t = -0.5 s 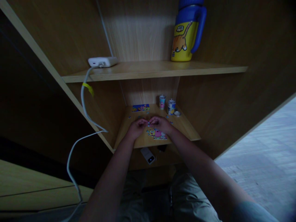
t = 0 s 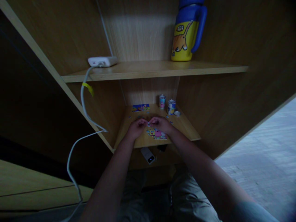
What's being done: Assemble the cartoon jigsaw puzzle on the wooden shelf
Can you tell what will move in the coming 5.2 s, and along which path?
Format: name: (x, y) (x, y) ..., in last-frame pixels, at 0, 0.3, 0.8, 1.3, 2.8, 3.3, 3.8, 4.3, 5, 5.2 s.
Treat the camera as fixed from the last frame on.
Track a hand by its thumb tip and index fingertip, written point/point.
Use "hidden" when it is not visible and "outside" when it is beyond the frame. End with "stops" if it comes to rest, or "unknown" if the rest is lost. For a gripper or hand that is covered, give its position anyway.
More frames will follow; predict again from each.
right hand: (148, 127)/(150, 124) (148, 126)/(150, 125) (148, 126)/(150, 125) (149, 123)/(150, 123) (154, 117)/(154, 116) (152, 120)/(151, 120) (150, 124)/(150, 123) stops

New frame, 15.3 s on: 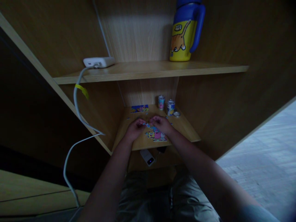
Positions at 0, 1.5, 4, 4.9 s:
left hand: (148, 126)/(146, 124) (145, 126)/(146, 127) (172, 186)/(171, 182) (146, 126)/(146, 126)
right hand: (150, 121)/(151, 123) (157, 114)/(155, 118) (161, 114)/(159, 116) (158, 115)/(156, 117)

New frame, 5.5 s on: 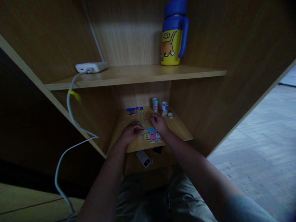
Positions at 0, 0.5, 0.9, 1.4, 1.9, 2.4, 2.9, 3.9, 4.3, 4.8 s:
right hand: (151, 117)/(150, 120) (148, 121)/(148, 124) stops

